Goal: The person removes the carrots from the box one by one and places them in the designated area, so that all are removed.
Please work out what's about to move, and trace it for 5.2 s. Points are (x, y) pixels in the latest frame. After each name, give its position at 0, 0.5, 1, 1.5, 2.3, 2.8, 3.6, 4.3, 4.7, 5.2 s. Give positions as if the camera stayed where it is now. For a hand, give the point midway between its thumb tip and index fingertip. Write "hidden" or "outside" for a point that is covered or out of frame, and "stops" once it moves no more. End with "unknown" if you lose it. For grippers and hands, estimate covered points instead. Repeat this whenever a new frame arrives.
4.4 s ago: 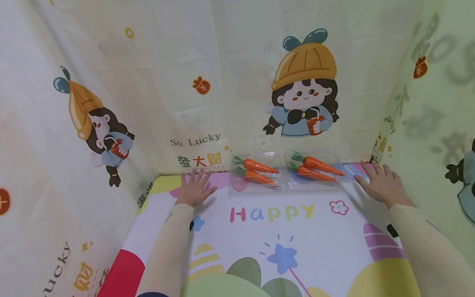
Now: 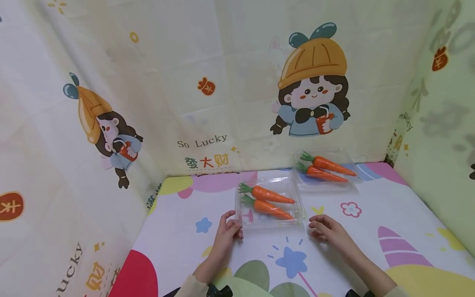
clear plastic clamshell box: (269, 203) (274, 215) stops
orange carrot with green top: (268, 195) (273, 206) stops
orange carrot with green top: (269, 209) (274, 221) stops
left hand: (237, 220) (239, 231) (241, 241) (243, 243) (240, 243) (244, 246) (242, 244) (241, 233) (242, 242) (242, 242)
right hand: (313, 224) (314, 234) (317, 242) (314, 244) (315, 244) (314, 246) (314, 246) (312, 244) stops

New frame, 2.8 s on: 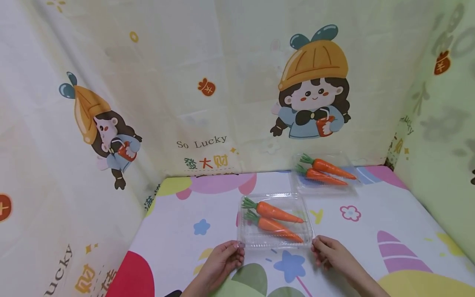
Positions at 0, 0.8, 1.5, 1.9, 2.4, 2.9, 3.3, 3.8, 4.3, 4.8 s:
left hand: (242, 249) (240, 247) (239, 235) (240, 244) (240, 245) (240, 246) (239, 249) (239, 249) (237, 245) (237, 230)

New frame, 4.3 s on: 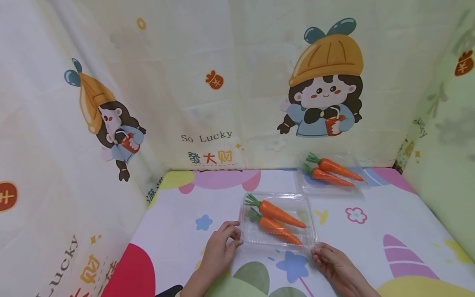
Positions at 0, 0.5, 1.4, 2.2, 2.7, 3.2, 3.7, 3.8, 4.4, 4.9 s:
clear plastic clamshell box: (277, 222) (276, 223) (275, 225) (276, 226) (275, 226) (275, 229) stops
orange carrot with green top: (277, 229) (275, 229) (275, 239) stops
left hand: (240, 244) (241, 229) (238, 195) (241, 186) (240, 187) (241, 189) (242, 193) (242, 193) unknown
right hand: (315, 249) (312, 249) (316, 243) (316, 247) (317, 249) (315, 252) (316, 253) (315, 254) (317, 260) (324, 246)

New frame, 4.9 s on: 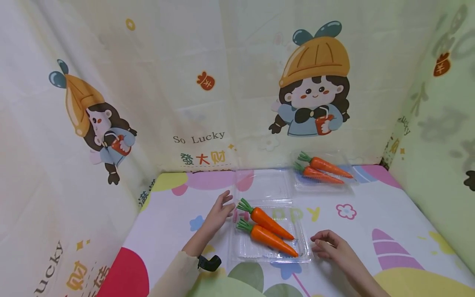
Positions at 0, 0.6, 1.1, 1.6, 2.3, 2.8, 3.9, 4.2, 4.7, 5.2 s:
orange carrot with green top: (267, 222) (267, 222) (267, 222) (262, 221) (261, 220) (261, 220) (261, 216) (265, 214) (272, 215) (292, 224)
left hand: (232, 199) (231, 222) (229, 224) (225, 224) (227, 227) stops
right hand: (316, 242) (304, 236) (281, 237) (263, 237) (253, 230) (253, 221) (257, 214) (260, 210) (270, 207) (291, 213)

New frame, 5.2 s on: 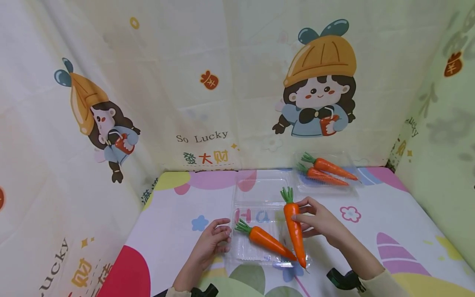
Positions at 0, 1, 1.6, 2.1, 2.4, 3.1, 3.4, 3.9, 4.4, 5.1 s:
orange carrot with green top: (295, 227) (330, 239) (330, 242) (333, 243) stops
right hand: (294, 215) (331, 224) (331, 225) (333, 218) (334, 216) (314, 213) (298, 218) (273, 225) (262, 235) (255, 241)

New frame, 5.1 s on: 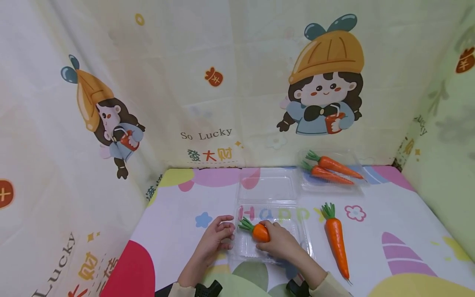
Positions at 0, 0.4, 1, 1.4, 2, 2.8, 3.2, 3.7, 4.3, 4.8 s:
orange carrot with green top: (270, 238) (274, 229) (291, 219) (304, 215) (329, 219) (362, 234) (363, 242) (357, 242) stops
right hand: (258, 239) (263, 225) (280, 215) (294, 205) (326, 205) (364, 221) (363, 226) (358, 229) (360, 225) (364, 221)

